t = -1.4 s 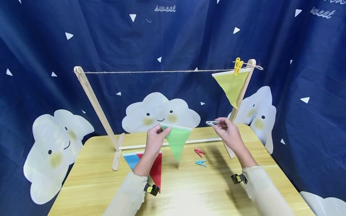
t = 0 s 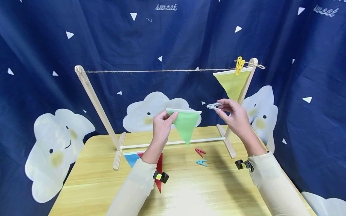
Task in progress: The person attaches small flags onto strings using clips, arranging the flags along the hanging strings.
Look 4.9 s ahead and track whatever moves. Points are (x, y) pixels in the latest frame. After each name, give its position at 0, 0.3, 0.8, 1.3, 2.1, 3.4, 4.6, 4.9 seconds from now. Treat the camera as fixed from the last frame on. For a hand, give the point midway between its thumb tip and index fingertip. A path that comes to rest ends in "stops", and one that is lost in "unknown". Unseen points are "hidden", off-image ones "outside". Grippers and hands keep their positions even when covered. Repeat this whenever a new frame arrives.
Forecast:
green triangular flag: (185, 122) (186, 118) (188, 111) (189, 105) (191, 97) (194, 88) stops
gray clothespin: (214, 106) (215, 101) (217, 89) (216, 77) (209, 63) (199, 65) (196, 69) (196, 69)
left hand: (176, 113) (177, 108) (177, 103) (179, 96) (180, 85) (183, 75) stops
right hand: (217, 106) (217, 101) (220, 88) (219, 75) (212, 59) (200, 59) (197, 64) (196, 65)

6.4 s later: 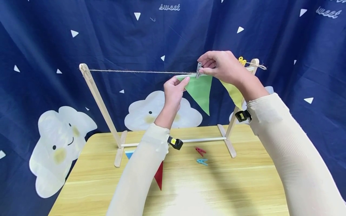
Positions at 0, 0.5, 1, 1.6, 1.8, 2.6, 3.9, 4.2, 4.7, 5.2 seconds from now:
left hand: (187, 76) (187, 77) (184, 78) (176, 81) (174, 86) (171, 103) (163, 133) (160, 138) (153, 146) (147, 150)
right hand: (200, 66) (200, 66) (204, 63) (213, 74) (214, 81) (211, 106) (205, 136) (204, 142) (203, 147) (202, 149)

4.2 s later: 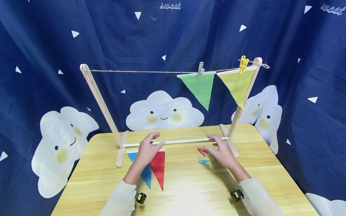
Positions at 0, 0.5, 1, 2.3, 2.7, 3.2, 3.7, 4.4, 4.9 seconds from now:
left hand: (161, 139) (154, 146) (148, 150) (147, 151) (147, 152) (147, 152) (147, 151) stops
right hand: (205, 142) (205, 147) (204, 149) (202, 154) stops

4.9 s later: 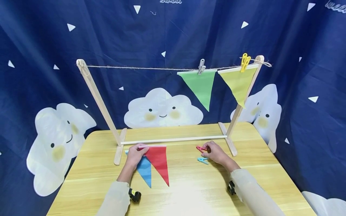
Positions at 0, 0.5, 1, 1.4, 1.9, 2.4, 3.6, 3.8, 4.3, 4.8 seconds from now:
red triangular flag: (158, 160) (158, 156) (156, 157) (157, 156) (157, 152) (158, 148) (159, 140) (159, 137) (160, 132) (161, 127)
red clothespin: (201, 149) (203, 148) (203, 147) (204, 146) (205, 144) (204, 142) (198, 127) (198, 124) (195, 117) (192, 106)
left hand: (147, 147) (146, 147) (145, 145) (145, 144) (146, 142) (146, 140) (147, 131) (147, 129) (147, 123) (148, 118)
right hand: (202, 153) (203, 152) (203, 150) (204, 149) (205, 147) (205, 144) (199, 128) (199, 125) (197, 117) (194, 107)

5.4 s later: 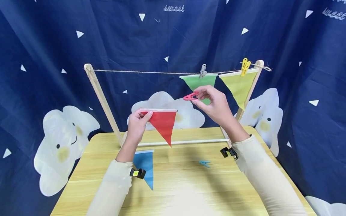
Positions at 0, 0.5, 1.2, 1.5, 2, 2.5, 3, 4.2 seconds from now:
red triangular flag: (164, 122) (163, 116) (162, 109) (161, 105) (160, 100) (160, 95) (162, 93) (163, 88)
red clothespin: (191, 97) (188, 89) (183, 78) (182, 71) (177, 64) (173, 65) (167, 66) (163, 69)
left hand: (150, 111) (149, 104) (147, 97) (147, 93) (147, 87) (146, 81) (148, 78) (149, 73)
right hand: (193, 96) (190, 88) (185, 76) (183, 70) (177, 63) (174, 63) (168, 61) (161, 65)

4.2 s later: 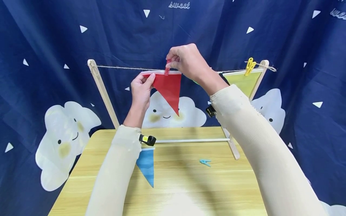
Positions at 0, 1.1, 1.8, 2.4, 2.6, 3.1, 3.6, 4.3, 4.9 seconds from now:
left hand: (153, 71) (154, 74) (155, 76) (154, 77) (154, 77) (152, 82) (151, 95) (154, 118) (154, 133)
right hand: (165, 62) (166, 69) (165, 68) (166, 66) (168, 65) (177, 68) (185, 91) (198, 120) (200, 136)

